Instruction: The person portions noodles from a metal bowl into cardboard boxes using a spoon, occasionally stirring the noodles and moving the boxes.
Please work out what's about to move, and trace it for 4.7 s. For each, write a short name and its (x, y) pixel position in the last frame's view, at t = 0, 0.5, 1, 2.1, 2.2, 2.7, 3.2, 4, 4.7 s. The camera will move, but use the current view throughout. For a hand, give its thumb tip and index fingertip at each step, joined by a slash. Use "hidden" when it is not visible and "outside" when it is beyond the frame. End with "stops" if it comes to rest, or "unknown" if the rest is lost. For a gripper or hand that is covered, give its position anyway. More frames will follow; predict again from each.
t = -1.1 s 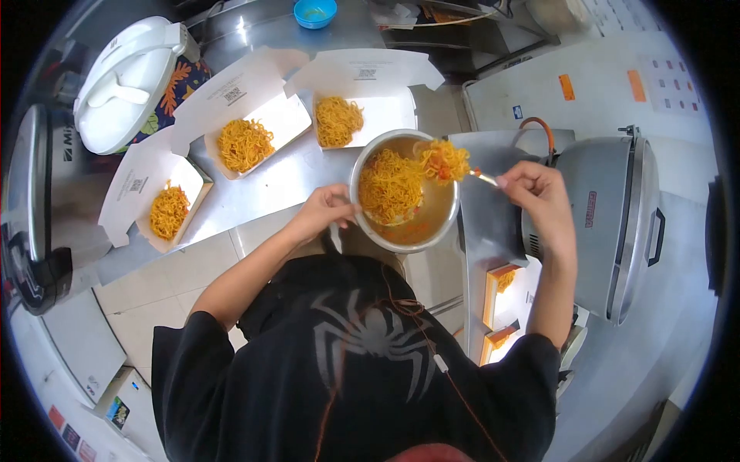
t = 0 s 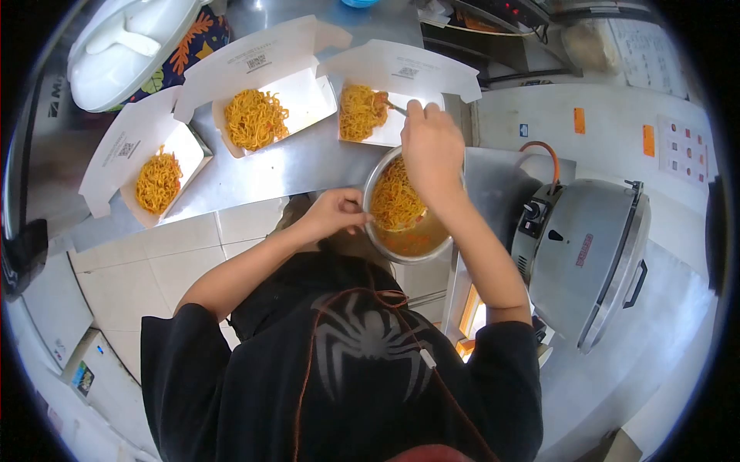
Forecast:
metal bowl of noodles: (413, 204) (411, 203) (417, 200) (440, 206) (441, 213) (449, 289) (455, 354) (472, 337) (501, 326)
metal spoon: (393, 106) (397, 104) (401, 99) (395, 133) (418, 169) (494, 330) (460, 369) (461, 339) (504, 323)
clump of yellow noodles: hidden hidden hidden hidden hidden hidden hidden (452, 333) (492, 319)
left hand: (370, 218)/(367, 217) (367, 217)/(366, 216) (370, 215)/(370, 213) (384, 218)/(388, 212) (383, 223)/(388, 215) (412, 307)/(416, 295) (434, 358)/(435, 353) (453, 345)/(454, 340) (481, 330)/(478, 325)
right hand: (413, 122)/(417, 117) (415, 118)/(421, 114) (422, 113)/(423, 105) (399, 151)/(402, 143) (397, 156)/(400, 148) (488, 341)/(491, 335) (460, 372)/(465, 368) (464, 343)/(464, 342) (511, 328)/(511, 329)

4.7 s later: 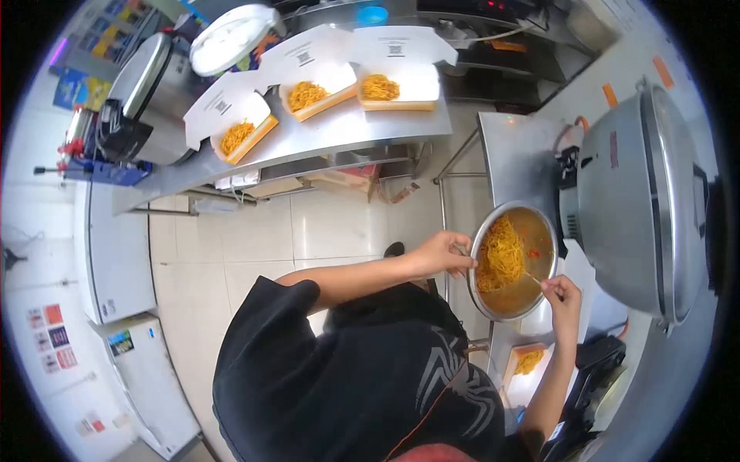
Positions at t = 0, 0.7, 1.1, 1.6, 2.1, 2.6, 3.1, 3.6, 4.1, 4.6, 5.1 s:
metal bowl of noodles: (512, 261) (533, 241) (542, 239) (541, 229) (530, 213) (530, 217) (533, 217) (535, 223) (533, 223) (533, 228) (534, 260)
metal spoon: (530, 276) (596, 265) (647, 275) (672, 340) (568, 300) (579, 291) (572, 298) (557, 303) (563, 302) (586, 296) (555, 260)
white cardboard takeout box: (573, 271) (573, 271) (573, 271) (573, 271) (573, 271) (573, 271) (567, 301) (558, 311) (558, 308) (584, 306) (584, 306)
clump of yellow noodles: (504, 261) (577, 246) (632, 251) (668, 311) (561, 284) (567, 292) (567, 292) (567, 292) (567, 292) (567, 292) hidden
left hand: (476, 263)/(474, 260) (490, 238)/(491, 237) (503, 233)/(504, 232) (502, 222)/(503, 219) (492, 207)/(493, 204) (491, 207)/(494, 204) (497, 207)/(499, 205) (501, 210)/(503, 208) (498, 211)/(500, 209) (496, 219)/(498, 217) (495, 253)/(497, 249)
right hand: (544, 285)/(546, 289) (609, 283)/(608, 285) (656, 296)/(653, 299) (672, 358)/(668, 361) (574, 310)/(575, 310) (584, 298)/(584, 299) (566, 312)/(570, 308) (556, 319)/(560, 312) (559, 317)/(561, 315) (586, 315)/(587, 318) (555, 277)/(556, 276)

